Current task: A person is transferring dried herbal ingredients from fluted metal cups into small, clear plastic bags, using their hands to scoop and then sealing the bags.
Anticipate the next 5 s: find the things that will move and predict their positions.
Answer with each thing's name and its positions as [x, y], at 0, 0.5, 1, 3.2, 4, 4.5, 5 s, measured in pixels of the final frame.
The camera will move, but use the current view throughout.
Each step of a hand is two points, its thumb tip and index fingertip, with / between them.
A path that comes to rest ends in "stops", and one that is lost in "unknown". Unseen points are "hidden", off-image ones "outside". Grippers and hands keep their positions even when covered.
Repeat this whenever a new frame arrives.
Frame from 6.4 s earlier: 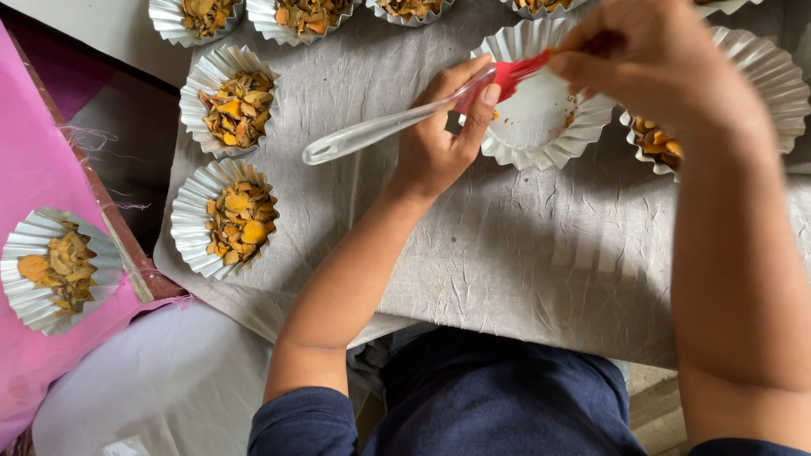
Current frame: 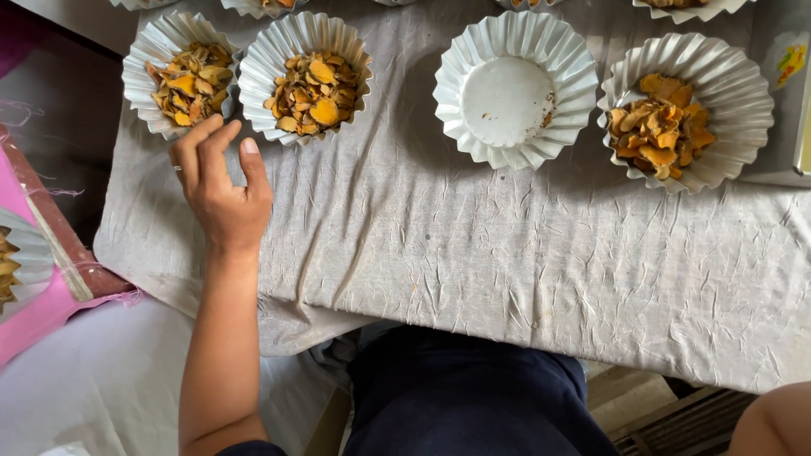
empty fluted metal cup: [516, 90] [516, 90] [526, 96] outside stops
fluted metal cup of dried herbs: [686, 113] [686, 113] [655, 206] [524, 97] [557, 135] stops
small clear plastic bag: hidden hidden hidden hidden [637, 115] [644, 167] [648, 187]
bunch of dried herb slices: [659, 127] [659, 127] [635, 217] [524, 106] [554, 137] stops
left hand: [245, 140]/[240, 125] [335, 195]/[322, 177] [448, 158]/[486, 143] [515, 151]/[523, 140] [562, 152]/[543, 76] [584, 213]/[588, 144] [565, 199]/[566, 198]

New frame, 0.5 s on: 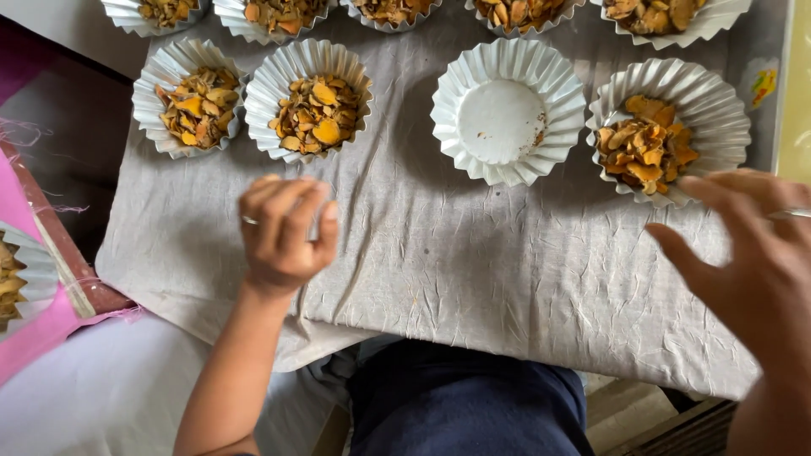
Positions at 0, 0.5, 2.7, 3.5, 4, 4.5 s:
empty fluted metal cup: [508, 111] [512, 109] outside stops
fluted metal cup of dried herbs: [668, 130] [636, 210] [509, 109] [533, 140] stops
small clear plastic bag: hidden hidden hidden [613, 125] [622, 173] [626, 190]
bunch of dried herb slices: [646, 146] [618, 221] [510, 117] [527, 140] stops
left hand: [333, 203]/[321, 186] [441, 168]/[476, 153] [504, 161]/[511, 149] [545, 159]/[526, 90] [568, 216]/[570, 152] [550, 203]/[551, 202]
right hand: [653, 233]/[689, 184] [629, 291]/[617, 273] outside [635, 209]/outside [558, 200]/[640, 98] [521, 227]/[592, 130]

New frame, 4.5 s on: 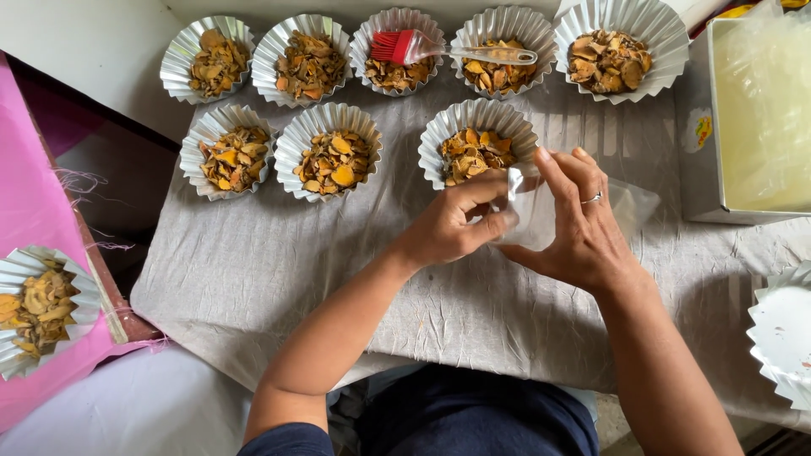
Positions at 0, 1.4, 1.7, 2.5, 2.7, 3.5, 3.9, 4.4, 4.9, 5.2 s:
small clear plastic bag: [577, 206] [576, 155] [581, 158] [578, 157] [574, 155] [585, 149] [595, 157] [589, 156] stops
bunch of dried herb slices: [475, 156] [480, 163] [484, 162] [504, 136] [513, 153] [497, 167] [497, 164] [492, 162] [491, 160] [479, 140]
left hand: [514, 219]/[516, 219] [445, 176]/[464, 162] [485, 168]/[484, 149] [523, 145]/[520, 111] [521, 149]/[532, 126] [494, 193]/[499, 158] [496, 190]/[492, 162] [459, 181]/[487, 160] [460, 176]/[488, 153] [473, 149]/[483, 135]
right hand: [498, 246]/[541, 158] [509, 188]/[544, 99] [513, 193]/[557, 103] [498, 184]/[562, 99] [497, 185]/[558, 101] [528, 177]/[601, 89] [523, 188]/[576, 100] [517, 190]/[563, 104] [514, 192]/[558, 108] [511, 193]/[552, 110]

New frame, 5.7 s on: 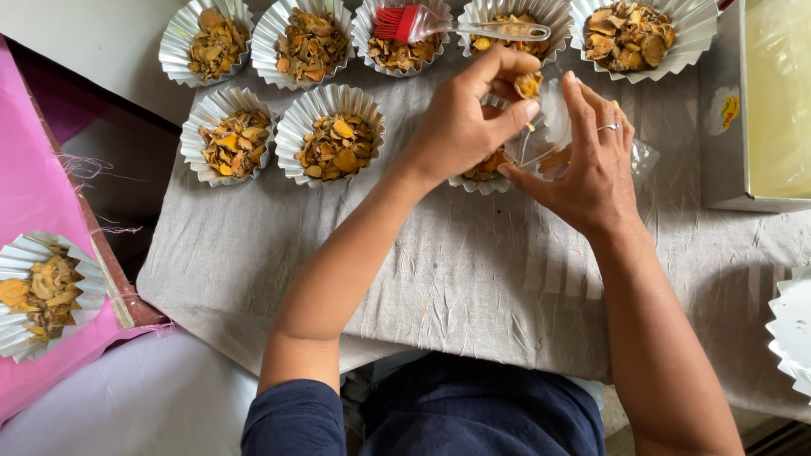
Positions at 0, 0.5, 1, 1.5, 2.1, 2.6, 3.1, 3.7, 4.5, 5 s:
small clear plastic bag: [583, 137] [577, 128] [607, 139] [588, 140] [592, 139] [579, 133] [573, 133] [575, 133] [574, 69] [569, 70]
bunch of dried herb slices: [525, 89] [501, 154] [503, 142] [503, 140] [500, 142] [513, 75] [541, 133] [548, 146] [546, 72] [534, 68]
left hand: [537, 109]/[538, 76] [535, 103]/[552, 82] [480, 148]/[491, 136] [455, 149]/[495, 133] [463, 145]/[488, 134] [525, 88]/[522, 63] [543, 111]/[549, 79] [553, 122]/[541, 111] [502, 62]/[509, 29] [499, 59]/[506, 19]
right hand: [507, 171]/[571, 78] [518, 162]/[593, 72] [549, 148]/[618, 71] [522, 168]/[583, 82] [517, 172]/[579, 82] [507, 162]/[598, 73] [509, 158]/[599, 74] [517, 148]/[610, 72] [658, 96]/[651, 76] [615, 105]/[620, 117]

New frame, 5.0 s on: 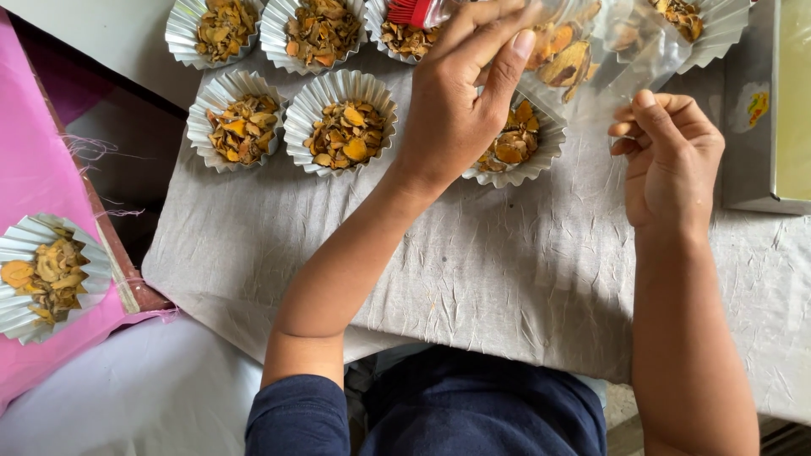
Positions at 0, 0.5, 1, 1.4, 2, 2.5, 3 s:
small clear plastic bag: [596, 57] [585, 65] [585, 81] [622, 128] [617, 128] [612, 131] [611, 133]
bunch of dried herb slices: [560, 53] [563, 65] [572, 113] [541, 125] [519, 134] [514, 128] [526, 89]
left hand: [525, 42]/outside [525, 43]/[541, 11] [569, 97]/[563, 105] [605, 146]/[594, 100] [502, 161]/[512, 137] [513, 141]/[506, 129] [535, 106]/[513, 104]
right hand: [640, 96]/[644, 108] [656, 125]/[647, 125] [619, 119]/[723, 38] [577, 133]/[662, 73] [572, 166]/[634, 66] [560, 174]/[617, 73] [537, 156]/[607, 68]

